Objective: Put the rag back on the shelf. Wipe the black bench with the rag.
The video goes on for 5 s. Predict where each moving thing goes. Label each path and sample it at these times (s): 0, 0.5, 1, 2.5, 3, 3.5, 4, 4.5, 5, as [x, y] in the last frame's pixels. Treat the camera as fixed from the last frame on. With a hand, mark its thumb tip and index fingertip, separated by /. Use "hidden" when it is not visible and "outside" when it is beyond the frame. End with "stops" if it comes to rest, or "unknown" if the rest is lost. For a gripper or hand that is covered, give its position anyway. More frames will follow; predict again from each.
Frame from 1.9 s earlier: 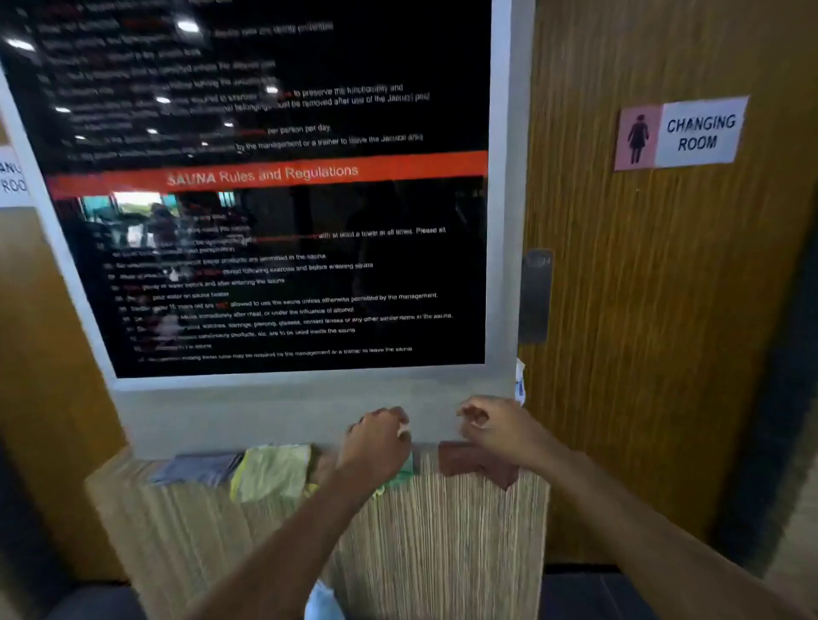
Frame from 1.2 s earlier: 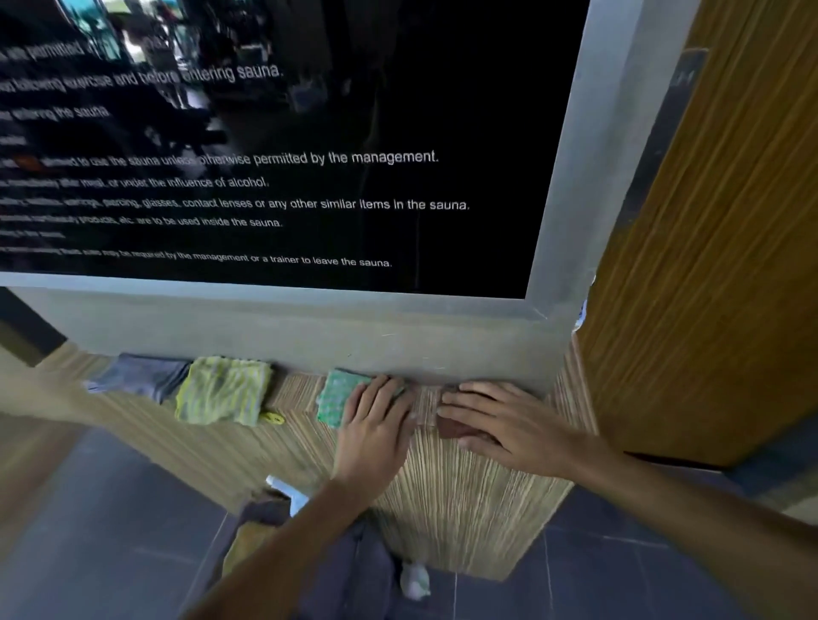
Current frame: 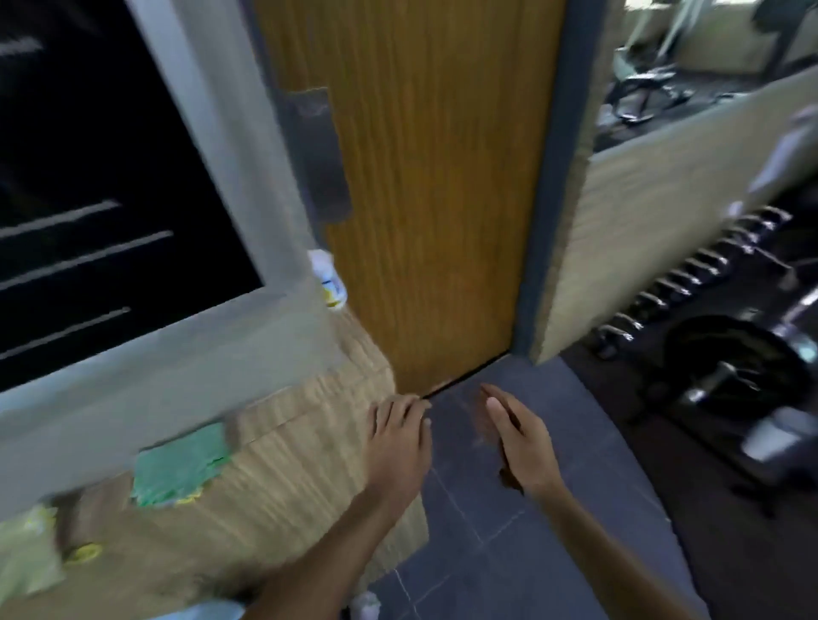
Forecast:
brown rag: [495, 432] outside outside outside outside outside outside outside outside
left hand: [436, 419]/[441, 409] outside outside outside outside outside outside outside outside
right hand: [504, 404]/[494, 390] outside outside outside outside outside outside outside outside

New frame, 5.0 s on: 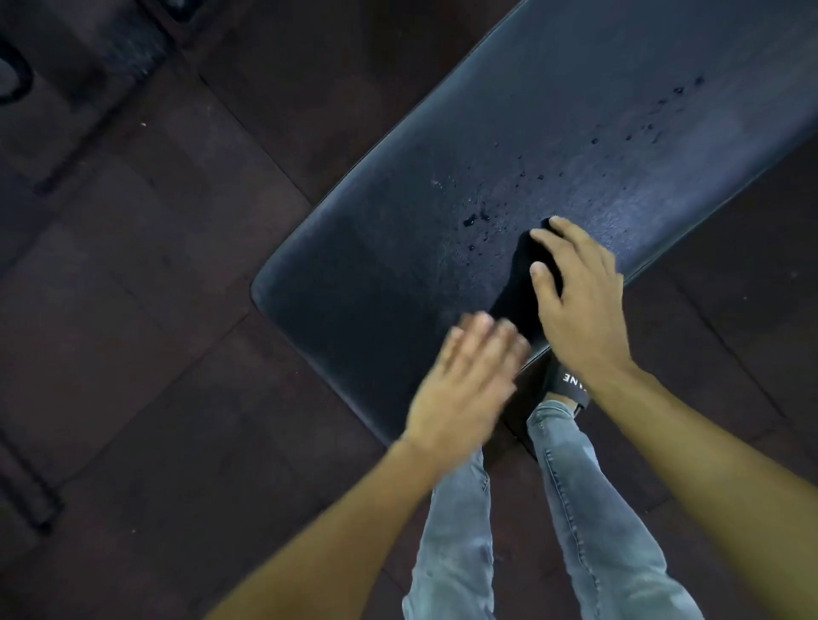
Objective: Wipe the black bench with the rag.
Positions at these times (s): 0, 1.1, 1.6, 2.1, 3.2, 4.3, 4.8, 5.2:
brown rag: [491, 353] [565, 140] [570, 15] outside outside outside outside outside
left hand: [501, 376]/[512, 334] [573, 154]/[573, 105] [589, 25]/outside outside outside outside outside outside
right hand: [551, 258]/[553, 221] [751, 155]/[768, 102] [785, 131]/[781, 92] outside outside outside outside outside

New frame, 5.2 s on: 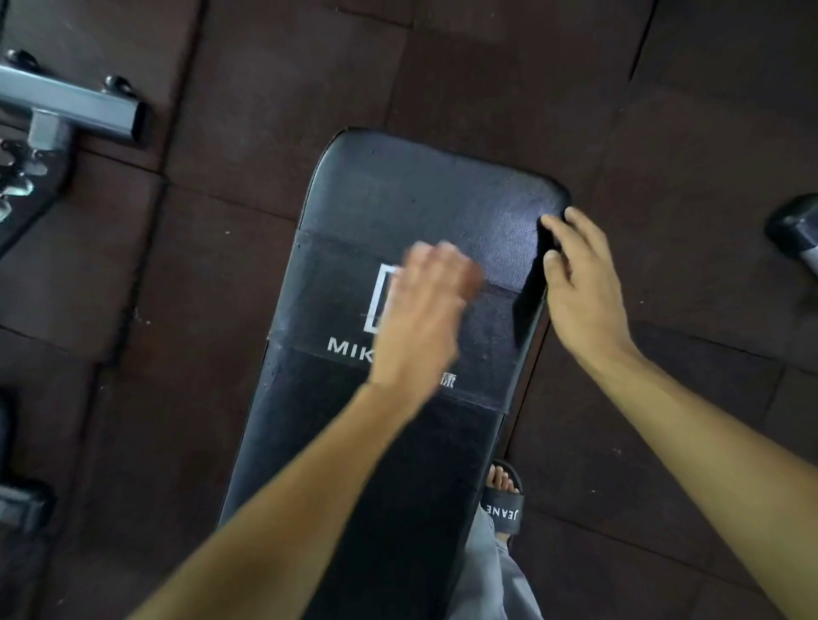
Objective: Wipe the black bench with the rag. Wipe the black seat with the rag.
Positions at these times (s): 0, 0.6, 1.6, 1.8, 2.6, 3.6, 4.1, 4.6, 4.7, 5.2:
brown rag: [447, 284] [522, 222] [487, 225] [490, 234] hidden hidden hidden outside outside outside
left hand: [432, 286]/[432, 242] [499, 231]/[508, 189] [375, 286]/[343, 257] [365, 297]/[333, 270] unknown
right hand: [555, 255]/[548, 216] [587, 241]/[586, 202] [462, 224]/[467, 181] [474, 210]/[467, 178] unknown

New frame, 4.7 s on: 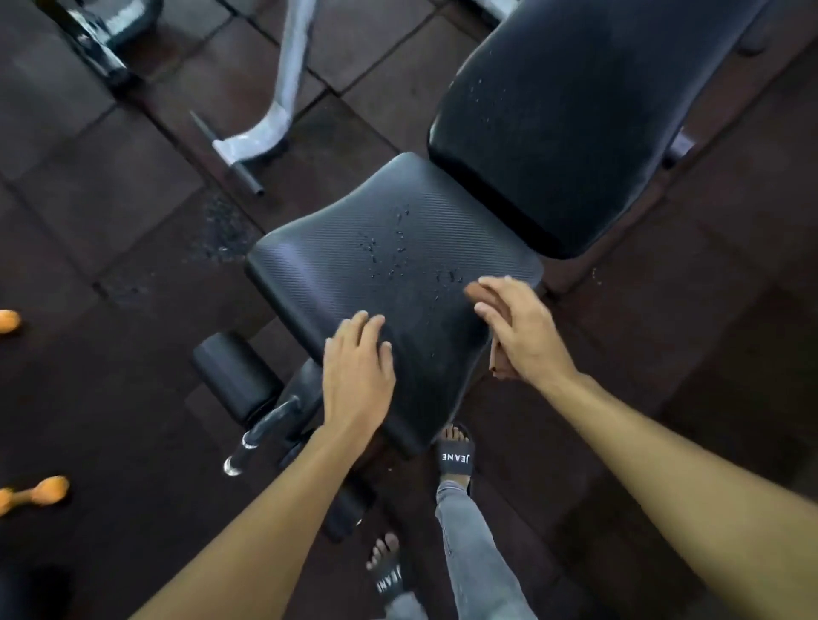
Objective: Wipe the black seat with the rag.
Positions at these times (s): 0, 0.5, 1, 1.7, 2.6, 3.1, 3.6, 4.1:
brown rag: [495, 327] [416, 326] [393, 263] [356, 253] [345, 235] [285, 259] [416, 391] [377, 301]
left hand: [384, 343]/[377, 320] [349, 292]/[338, 263] [318, 287]/[302, 262] [318, 291]/[299, 265] [348, 207]/[332, 192] [296, 248]/[287, 224] [433, 399]/[449, 377] [391, 302]/[385, 281]
right hand: [479, 304]/[479, 284] [403, 345]/[395, 322] [388, 272]/[383, 249] [364, 245]/[346, 227] [415, 274]/[439, 249] [459, 288]/[474, 262] [475, 289]/[476, 266] [476, 293]/[476, 266]

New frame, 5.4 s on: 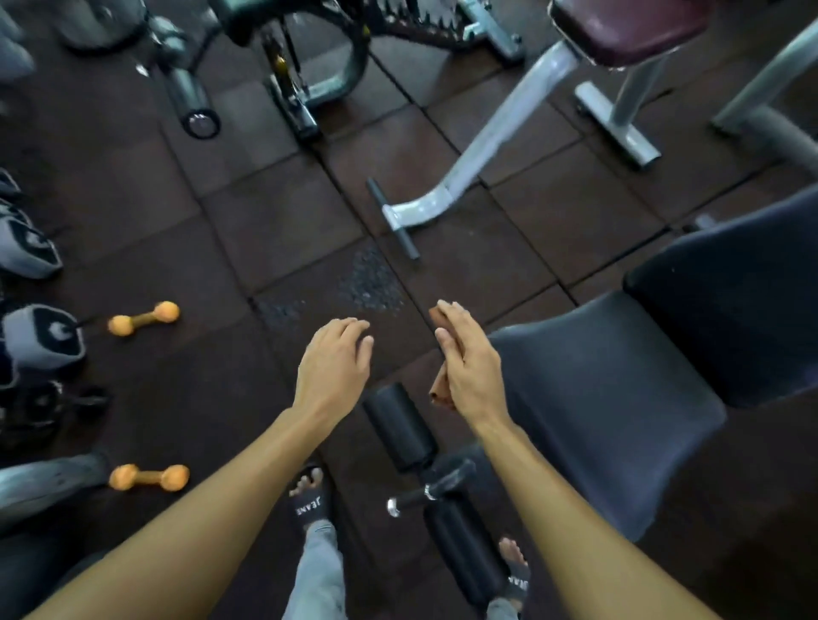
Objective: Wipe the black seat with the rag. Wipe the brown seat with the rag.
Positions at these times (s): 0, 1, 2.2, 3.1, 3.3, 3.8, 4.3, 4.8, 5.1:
brown rag: [442, 358] outside outside outside [638, 11] outside outside outside [621, 16]
left hand: [367, 335]/[365, 321] outside outside outside outside outside outside outside [619, 17]/[632, 9]
right hand: [439, 332]/[438, 305] outside outside outside [641, 9]/outside outside [676, 2]/[690, 3] stops

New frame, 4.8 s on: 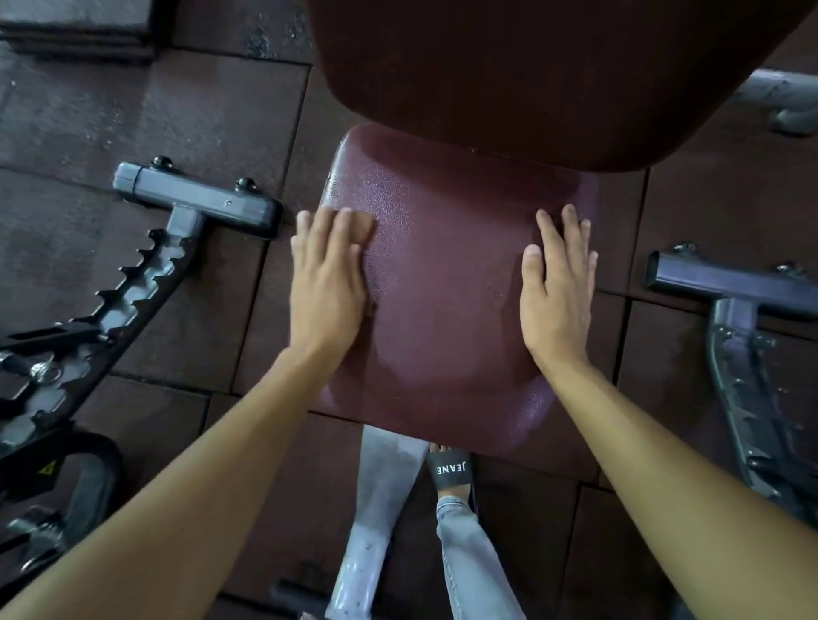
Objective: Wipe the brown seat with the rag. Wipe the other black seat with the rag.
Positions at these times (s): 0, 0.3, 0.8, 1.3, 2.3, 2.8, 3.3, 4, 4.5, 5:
brown rag: [345, 249] [468, 377] [479, 357] [489, 365] outside outside outside outside outside outside
left hand: [347, 249]/[341, 217] [464, 380]/[471, 341] [488, 364]/[477, 321] [398, 326]/[380, 289] outside outside outside outside outside outside
right hand: [538, 247]/[547, 211] [534, 251]/[543, 210] [535, 252]/[543, 212] [460, 377]/[495, 334] outside outside outside outside outside outside

